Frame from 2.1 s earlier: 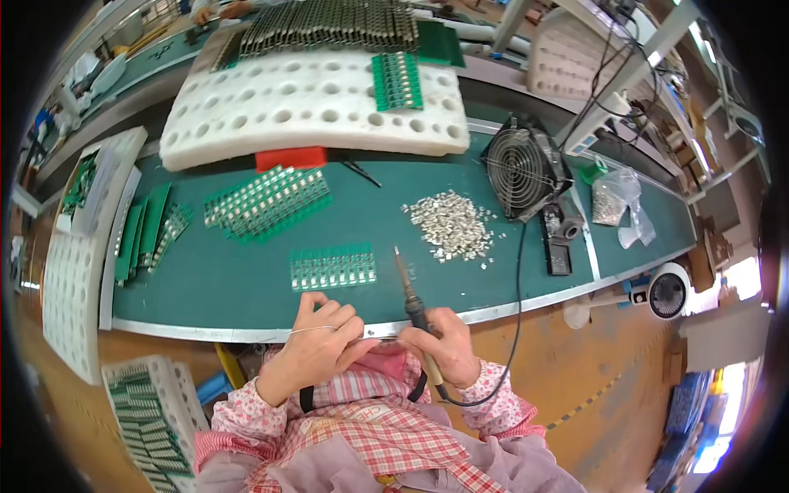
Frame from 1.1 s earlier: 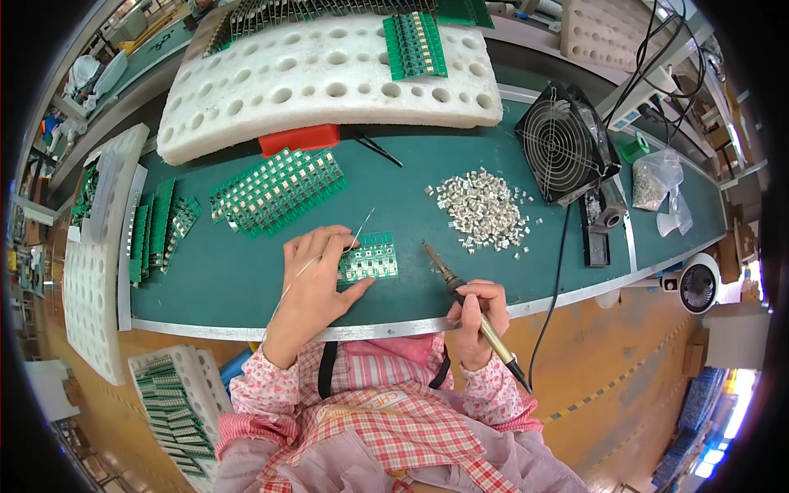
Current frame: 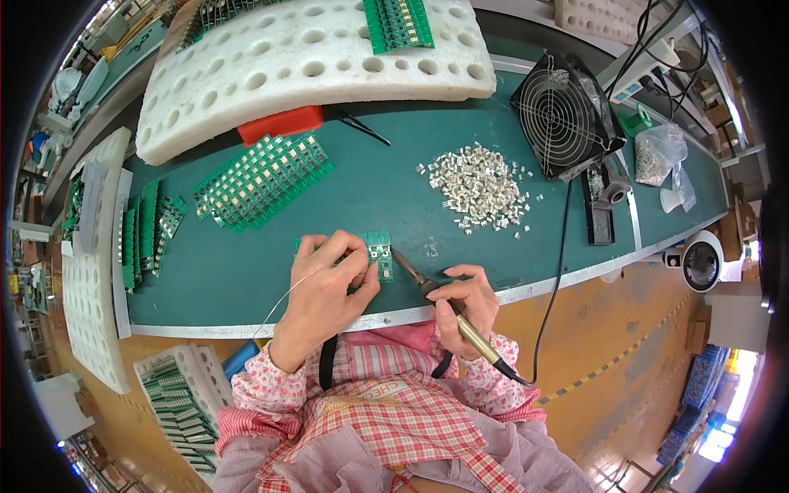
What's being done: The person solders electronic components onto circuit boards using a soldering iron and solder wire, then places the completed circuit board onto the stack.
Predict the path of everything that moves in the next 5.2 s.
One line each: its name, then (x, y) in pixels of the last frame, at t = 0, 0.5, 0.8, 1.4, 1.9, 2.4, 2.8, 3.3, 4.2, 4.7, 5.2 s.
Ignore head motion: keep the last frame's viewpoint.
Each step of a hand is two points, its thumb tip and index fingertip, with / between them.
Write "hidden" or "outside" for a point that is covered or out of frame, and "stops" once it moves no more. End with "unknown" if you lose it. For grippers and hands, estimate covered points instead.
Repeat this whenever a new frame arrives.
soldering iron: (449, 308) (442, 314) (458, 308) (445, 310) (457, 311) (446, 311) (443, 314) (448, 320) (429, 318) (442, 322) (427, 317)
left hand: (370, 271)/(354, 281) (366, 272)/(349, 282) (357, 284)/(337, 274) (369, 281)/(349, 275) (363, 272)/(349, 279) (373, 263)/(359, 274) (367, 263)/(356, 272) (360, 268)/(347, 279) (365, 265)/(353, 276) (351, 267)/(338, 284) (355, 269)/(342, 284)
right hand: (438, 302)/(434, 295) (431, 304)/(429, 301) (446, 297)/(447, 289) (436, 299)/(437, 294) (447, 297)/(451, 293) (436, 301)/(436, 296) (431, 304)/(431, 299) (438, 308)/(437, 304) (419, 304)/(421, 304) (433, 309)/(433, 306) (418, 305)/(417, 301)

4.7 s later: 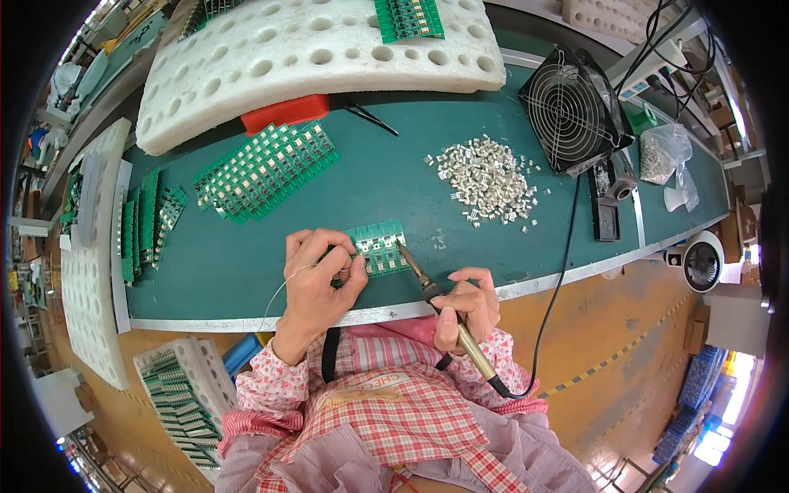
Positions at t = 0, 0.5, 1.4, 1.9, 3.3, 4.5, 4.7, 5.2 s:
soldering iron: (449, 316) (434, 310) (440, 317) (431, 311) (419, 315) (421, 322) (410, 321) (403, 320)
left hand: (356, 259)/(343, 276) (360, 261)/(347, 276) (345, 257)/(329, 274) (360, 260)/(344, 273) (357, 258)/(347, 264) (340, 258)/(324, 276) (344, 259)/(327, 276) (353, 258)/(341, 264)
right hand: (439, 303)/(440, 300) (425, 298)/(424, 294) (431, 304)/(432, 304) (422, 296)/(420, 294) (410, 302)/(411, 301) (413, 310)/(412, 310) (400, 308)/(403, 309) (391, 304)/(393, 305)

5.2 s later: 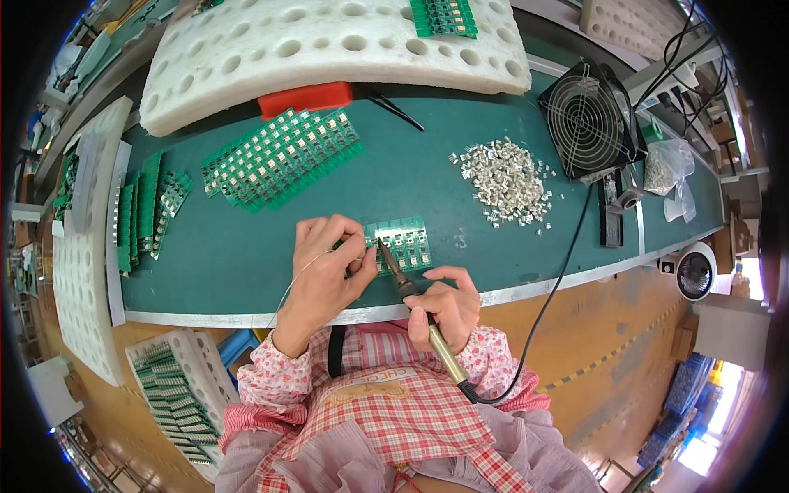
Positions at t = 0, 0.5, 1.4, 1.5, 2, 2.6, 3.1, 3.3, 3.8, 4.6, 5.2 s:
soldering iron: (423, 318) (423, 319) (421, 282) (420, 284) (466, 298) (449, 299) (442, 299) (441, 300) (449, 308) (431, 303) (440, 310)
solder wire: (309, 261) (291, 261) (318, 289) (313, 292) (288, 268) (303, 273) (303, 273) (296, 272) (290, 271) (298, 270) (280, 266)
green circuit board panel: (381, 248) (376, 250) (385, 251) (385, 251) (389, 237) stops
left hand: (370, 253)/(360, 259) (356, 279)/(334, 261) (363, 292)/(346, 293) (360, 288)/(342, 292) (351, 252)/(335, 267) (359, 257)/(344, 274) (359, 256)/(344, 272) (353, 254)/(340, 271) (350, 255)/(335, 273) (355, 253)/(342, 269) (338, 254)/(323, 268)
right hand: (410, 301)/(413, 303) (411, 301)/(412, 303) (408, 299)/(402, 287) (410, 295)/(406, 283) (449, 285)/(458, 277) (433, 284)/(440, 281) (427, 286)/(432, 286) (427, 285)/(431, 285) (433, 292)/(440, 291) (415, 290)/(421, 288) (428, 297)/(432, 295)

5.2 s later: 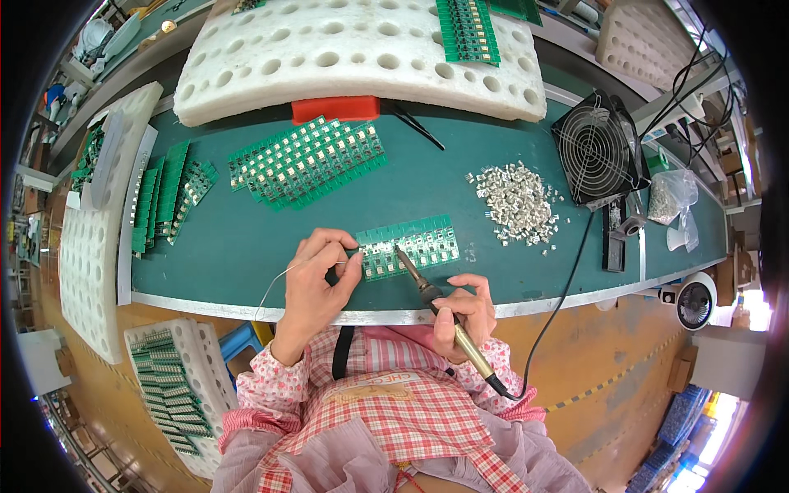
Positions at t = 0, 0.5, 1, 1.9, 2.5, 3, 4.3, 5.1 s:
soldering iron: (448, 318) (434, 316) (426, 314) (426, 319) (418, 315) (412, 317) (425, 270) (442, 283)
solder wire: (297, 264) (306, 267) (310, 266) (298, 268) (299, 271) (300, 269) (327, 259) (347, 279)
green circuit board panel: (407, 246) (407, 246) (407, 246) (407, 246) (407, 246) (407, 246) (399, 229) (385, 243)
left hand: (354, 258)/(339, 270) (361, 260)/(346, 273) (364, 260)/(350, 271) (351, 261)/(339, 270) (355, 260)/(342, 270) (352, 257)/(343, 267) (398, 250)/(379, 226) (397, 297)/(394, 292)
right hand: (437, 305)/(441, 303) (423, 304)/(428, 301) (413, 302)/(418, 300) (416, 308)/(420, 306) (405, 304)/(410, 301) (400, 304)/(404, 303) (402, 285)/(435, 241) (417, 302)/(423, 286)

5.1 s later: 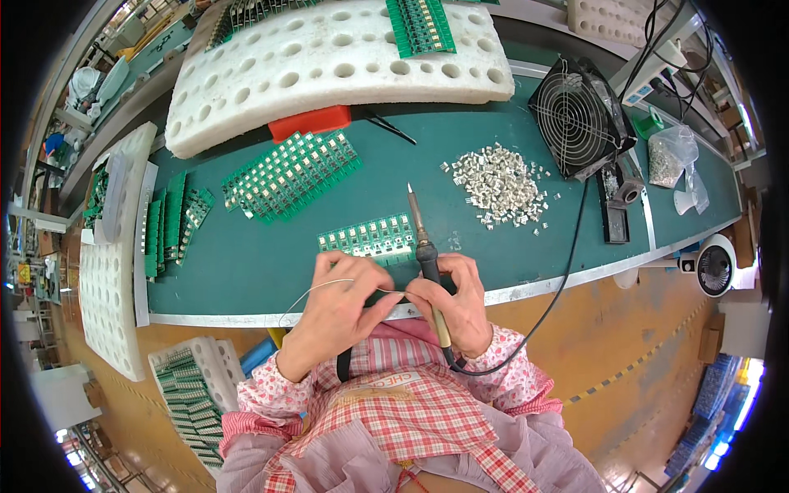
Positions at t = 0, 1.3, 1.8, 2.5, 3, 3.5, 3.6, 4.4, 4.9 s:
soldering iron: (430, 276) (464, 309) (456, 313) (481, 308) (468, 313) (461, 310) (461, 311) (456, 313) (450, 312)
solder wire: (335, 281) (345, 301) (346, 300) (300, 257) (338, 291) (340, 291) (340, 291) (331, 291) (332, 291)
left hand: (386, 294)/(380, 290) (389, 275)/(383, 279) (388, 274)/(383, 279) (372, 268)/(351, 255) (388, 270)/(380, 281) unknown
right hand: (409, 298)/(409, 281) (449, 303)/(450, 300) (444, 307)/(443, 305) (473, 300)/(469, 292) (457, 303)/(455, 299) (451, 301)/(450, 298) (453, 302)/(450, 298) (447, 305)/(444, 301) (439, 304)/(437, 300)

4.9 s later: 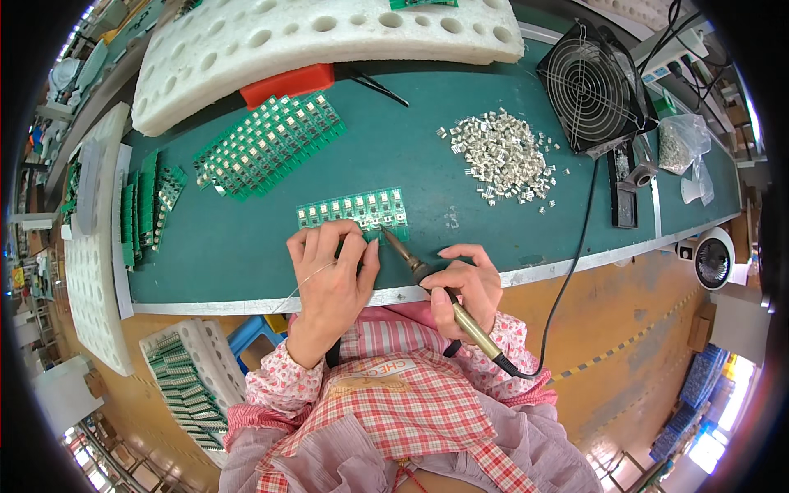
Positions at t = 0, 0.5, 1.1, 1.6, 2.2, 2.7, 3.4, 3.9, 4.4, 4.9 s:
soldering iron: (445, 297) (461, 301) (440, 301) (433, 299) (434, 306) (423, 302) (431, 310) (414, 303) (413, 304) (411, 282)
solder wire: (314, 272) (298, 268) (306, 268) (308, 272) (295, 269) (298, 272) (280, 266) (291, 269) (287, 269) (329, 310)
left hand: (369, 246)/(362, 247) (350, 248)/(346, 252) (358, 246)/(351, 250) (358, 246)/(352, 250) (345, 249)/(339, 251) (347, 246)/(342, 247) (330, 253)/(326, 251) (338, 251)/(332, 244) (333, 252)/(329, 248) (369, 299)/(363, 296)
right hand: (433, 286)/(431, 283) (447, 291)/(446, 288) (425, 287)/(423, 283) (421, 286)/(420, 284) (419, 293)/(417, 289) (410, 290)/(409, 287) (418, 298)/(415, 296) (401, 291)/(398, 287) (400, 291)/(398, 289) (388, 298)/(385, 278)

